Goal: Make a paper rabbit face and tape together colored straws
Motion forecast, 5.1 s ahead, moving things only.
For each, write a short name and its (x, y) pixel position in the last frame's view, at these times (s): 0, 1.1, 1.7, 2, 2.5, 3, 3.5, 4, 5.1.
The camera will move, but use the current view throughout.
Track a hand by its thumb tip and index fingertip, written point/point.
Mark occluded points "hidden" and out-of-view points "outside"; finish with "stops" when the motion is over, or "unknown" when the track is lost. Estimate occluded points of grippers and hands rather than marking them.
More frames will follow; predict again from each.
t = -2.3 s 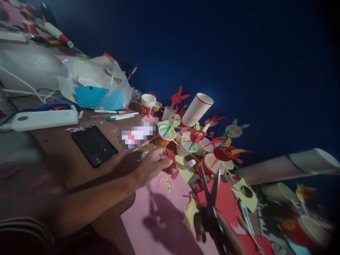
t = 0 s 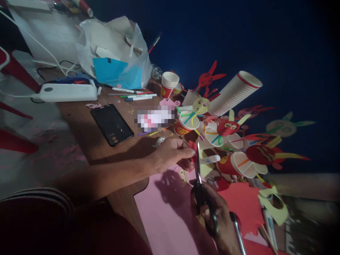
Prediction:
small red paper piece: (192, 152) (192, 152) (192, 153) (192, 153) (192, 155) (192, 155) (191, 157) (192, 159) (192, 161)
right hand: (204, 206)/(190, 182) (204, 205)/(192, 185) (200, 203)/(192, 185) stops

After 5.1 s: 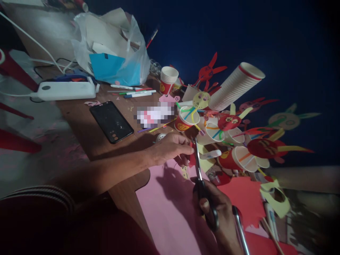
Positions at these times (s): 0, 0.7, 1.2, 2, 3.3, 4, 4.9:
black-handled scissors: (200, 180) (200, 180) (201, 181) (201, 183) (202, 186) (203, 187) (244, 202)
small red paper piece: (192, 156) (192, 157) (191, 159) (189, 160) (185, 161) (183, 161) (190, 161)
left hand: (195, 152)/(192, 154) (193, 151)/(191, 155) (194, 152)/(191, 156) (193, 152)/(189, 155) (189, 154)/(188, 157) (188, 155)/(186, 158) (194, 154)/(190, 159)
right hand: (200, 198)/(192, 181) (199, 198)/(191, 183) (202, 200)/(193, 183) (202, 201)/(194, 186) (201, 204)/(195, 185) (201, 204)/(196, 187) (240, 216)/(233, 193)

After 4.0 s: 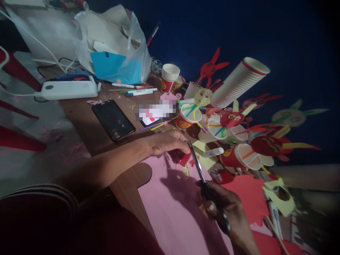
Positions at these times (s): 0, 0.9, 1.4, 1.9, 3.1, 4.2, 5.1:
black-handled scissors: (205, 184) (247, 200) (268, 246) hidden (264, 251) stops
small red paper piece: (185, 159) (191, 158) (190, 157) (191, 161) (203, 165) (205, 166) (177, 186)
left hand: (190, 152)/(187, 156) (196, 151)/(191, 157) (190, 151)/(187, 154) (194, 155)/(190, 158) (202, 173)/(198, 177) (206, 184)/(202, 179) (177, 180)/(172, 182)
right hand: (203, 201)/(197, 184) (243, 213)/(236, 190) outside/(267, 246) unknown

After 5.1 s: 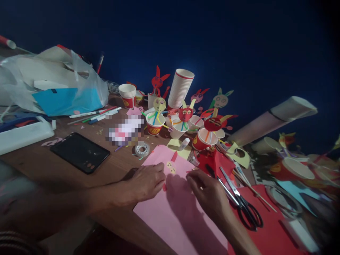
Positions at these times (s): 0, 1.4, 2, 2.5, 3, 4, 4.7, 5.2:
small red paper piece: (165, 187) (161, 176) (161, 182) (160, 179) (159, 175) stops
white glue stick: (184, 145) (200, 166) (194, 180) (178, 189) (170, 188) stops
left hand: (163, 182)/(160, 186) (155, 192)/(164, 189) (155, 191)/(159, 193) (150, 191)/(154, 196) (150, 191)/(149, 193) stops
right hand: (189, 178)/(187, 180) (198, 167)/(194, 164) (190, 180)/(193, 176) (175, 187)/(177, 186) (166, 187)/(168, 186) (165, 184)/(169, 187) stops

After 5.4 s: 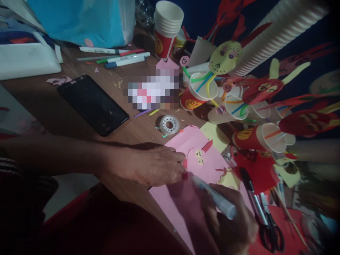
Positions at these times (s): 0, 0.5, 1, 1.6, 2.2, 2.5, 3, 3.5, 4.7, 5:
small red paper piece: (185, 169) (185, 171) (191, 171) (192, 176) (197, 183) (201, 188) (209, 199) stops
white glue stick: (214, 197) (223, 202) (251, 186) (249, 193) (254, 202) (231, 184) (238, 199) (227, 182) (220, 175) (225, 173)
left hand: (169, 180)/(170, 183) (169, 179)/(171, 184) (180, 166)/(189, 177) (192, 171)/(195, 177) (268, 226)/(267, 205) (239, 193)/(238, 178) (245, 209)/(246, 200) (217, 183)/(235, 183) (222, 182)/(223, 175) (226, 181)/(227, 174)
right hand: (205, 188)/(208, 188) (214, 190)/(215, 190) (266, 196)/(253, 191) (254, 204)/(246, 185) (252, 214)/(240, 189) (236, 202)/(227, 190) (287, 224)/(260, 204) (290, 221)/(268, 214) (250, 195)/(245, 181) (250, 196)/(248, 184)

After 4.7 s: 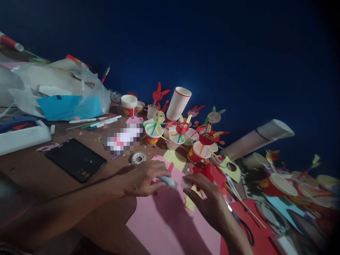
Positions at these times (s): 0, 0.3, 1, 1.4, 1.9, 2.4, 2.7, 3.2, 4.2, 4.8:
white glue stick: (168, 181) (168, 179) (166, 168) (169, 177) (169, 176) (169, 177) (168, 178) (169, 177) (172, 182) (170, 183)
left hand: (168, 185)/(171, 182) (168, 182)/(172, 180) (165, 164)/(169, 159) (170, 176)/(174, 169) (170, 175)/(172, 169) (170, 177)/(173, 172) (170, 179)/(174, 174) (172, 183)/(178, 178) (170, 185)/(175, 181) (169, 186)/(174, 182)
right hand: (186, 188)/(182, 181) (186, 189)/(183, 182) (180, 178)/(170, 188) (173, 187)/(166, 197) (171, 189)/(164, 195) (170, 191)/(165, 196) (172, 188)/(163, 197) (185, 185)/(182, 179) (183, 189)/(182, 184) (180, 189)/(178, 184)

